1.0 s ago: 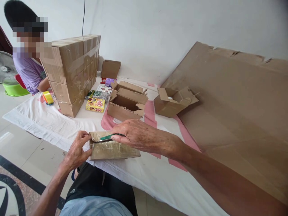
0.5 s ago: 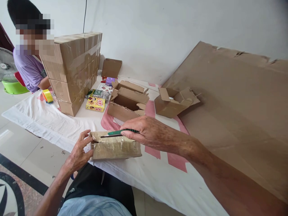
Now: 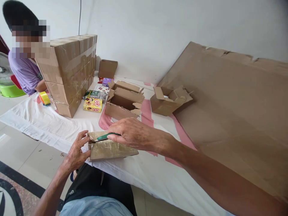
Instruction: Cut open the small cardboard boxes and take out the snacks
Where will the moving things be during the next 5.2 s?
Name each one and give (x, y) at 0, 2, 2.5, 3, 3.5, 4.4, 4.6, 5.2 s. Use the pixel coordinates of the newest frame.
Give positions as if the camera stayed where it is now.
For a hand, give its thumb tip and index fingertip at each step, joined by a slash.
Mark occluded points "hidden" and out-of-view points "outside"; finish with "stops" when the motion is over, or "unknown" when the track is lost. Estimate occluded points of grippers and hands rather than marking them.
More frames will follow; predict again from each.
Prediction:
small taped cardboard box with torn flaps: (112, 148) (121, 147) (121, 146) (119, 145) (119, 144) (121, 142) (121, 148) (120, 147)
green utility knife: (107, 137) (133, 136) (130, 140) hidden hidden (180, 174) stops
left hand: (91, 150)/(95, 142) (100, 149)/(106, 139) (100, 150)/(107, 138) (101, 147)/(106, 136) (101, 146)/(105, 136) (104, 145)/(105, 126) (105, 144)/(105, 125) (101, 134)/(104, 127)
right hand: (109, 134)/(113, 140) (132, 136)/(125, 138) (131, 139)/(131, 144) unknown

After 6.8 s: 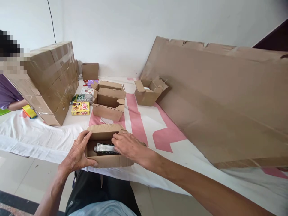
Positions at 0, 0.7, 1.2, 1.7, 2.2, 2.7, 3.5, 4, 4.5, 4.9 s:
small taped cardboard box with torn flaps: (108, 148) (105, 148) (103, 147) (108, 150) (105, 148) (108, 155) stops
green drink carton with white cap: (106, 149) (100, 149) (98, 147) (125, 133) (128, 132) (106, 123) (93, 104) (91, 107) stops
left hand: (95, 164)/(93, 131) (90, 162)/(90, 129) (88, 161)/(85, 128) (91, 167)/(87, 134) (89, 148)/(87, 129) (103, 132)/(104, 118) (95, 118)/(96, 106) (93, 119)/(95, 108) stops
right hand: (115, 145)/(115, 148) (111, 149)/(108, 148) (109, 150)/(104, 145) (123, 140)/(121, 131) (126, 135)/(118, 130) (104, 127)/(97, 118) (93, 112)/(91, 97) (92, 114)/(89, 101) stops

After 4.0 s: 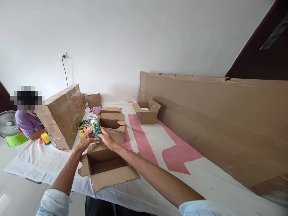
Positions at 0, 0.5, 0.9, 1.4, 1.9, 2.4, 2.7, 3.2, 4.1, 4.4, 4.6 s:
small taped cardboard box with torn flaps: (108, 167) (108, 167) (108, 167) (108, 167) (108, 167) (108, 167) (108, 167) (112, 166) (117, 181) (118, 179) (114, 177)
green drink carton with white cap: (96, 130) (96, 130) (96, 130) (97, 131) (97, 130) (97, 129) (103, 133) (119, 137) (152, 134) (139, 145) (125, 143)
left hand: (98, 140)/(100, 130) (99, 140)/(100, 131) (99, 141)/(100, 131) (98, 141)/(100, 131) (99, 140)/(100, 130) (100, 141)/(100, 128) (104, 147)/(103, 130) (100, 170)/(102, 152) (97, 171)/(103, 164) (102, 163)/(105, 159) (111, 155)/(113, 144)
right hand: (98, 135)/(95, 125) (99, 136)/(96, 125) (99, 137)/(95, 126) (99, 137)/(95, 125) (99, 136)/(96, 124) (99, 135)/(97, 125) (102, 141)/(99, 132) (118, 145)/(115, 139) (147, 142)/(145, 137) (140, 153)/(136, 146) (128, 151)/(123, 143)

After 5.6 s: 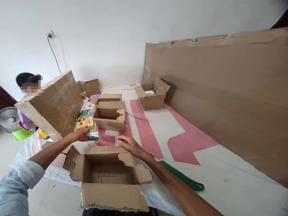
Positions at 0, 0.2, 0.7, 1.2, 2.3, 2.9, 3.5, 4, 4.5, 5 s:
small taped cardboard box with torn flaps: (111, 175) (111, 175) (111, 175) (111, 175) (111, 175) (111, 175) (111, 176) (112, 178) (112, 173) (106, 157)
green drink carton with white cap: (92, 136) (89, 134) (89, 130) (90, 131) (89, 125) (85, 124) stops
left hand: (87, 140)/(89, 135) (84, 137)/(87, 132) (85, 135)/(87, 130) (89, 134)/(88, 128) (88, 126)/(88, 122) (99, 157)/(100, 144) (91, 159)/(95, 153) (96, 194)/(96, 172) (100, 192)/(101, 190) (94, 171)/(95, 172)
right hand: (117, 141)/(115, 141) (124, 143)/(122, 146) (125, 145)/(125, 151) (124, 146)/(124, 152) (125, 147)/(123, 152) (113, 138)/(109, 134) (110, 129)/(110, 122) (126, 150)/(122, 148) (130, 157)/(124, 160) (132, 155)/(127, 154)

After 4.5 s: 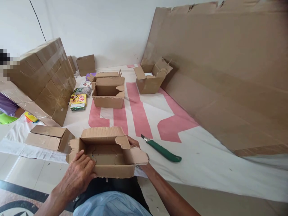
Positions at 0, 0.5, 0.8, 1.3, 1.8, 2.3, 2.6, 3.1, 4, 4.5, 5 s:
small taped cardboard box with torn flaps: (106, 153) (102, 139) (80, 98) (114, 110) (116, 105) (112, 106) (112, 107) (113, 101) (115, 111) stops
small closed cardboard box: (50, 139) (50, 139) (50, 139) (50, 139) (50, 139) (50, 139) (50, 139) (50, 139) (50, 139) (50, 144) (65, 141)
small clear plastic strip: hidden hidden hidden (120, 134) (118, 135) (112, 128) (111, 127) hidden hidden hidden hidden
left hand: (95, 171)/(96, 169) (90, 153)/(91, 154) (74, 119)/(69, 119) (102, 121)/(101, 119) (106, 117)/(107, 114) (104, 123)/(106, 113) (102, 122)/(106, 112) (105, 117)/(108, 105) (99, 136)/(99, 124) (37, 140)/(34, 137) (53, 136)/(49, 132)
right hand: (124, 137)/(117, 140) (125, 136)/(120, 135) (128, 133)/(122, 134) (129, 134)/(124, 136) (123, 138)/(120, 133) (116, 128)/(115, 125) (115, 128)/(114, 125) (114, 122)/(114, 119) (115, 135)/(112, 132) (115, 135)/(111, 132) (111, 139)/(108, 135)

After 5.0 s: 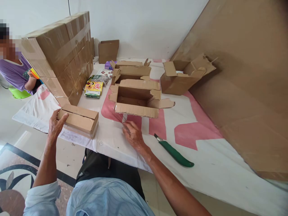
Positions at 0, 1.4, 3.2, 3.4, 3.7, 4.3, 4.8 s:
small closed cardboard box: (78, 121) (76, 125) (76, 125) (76, 125) (76, 125) (77, 124) (92, 125)
left hand: (68, 114)/(63, 110) (102, 145)/(100, 145) unknown
right hand: (122, 128)/(119, 125) (103, 143)/(102, 149) unknown

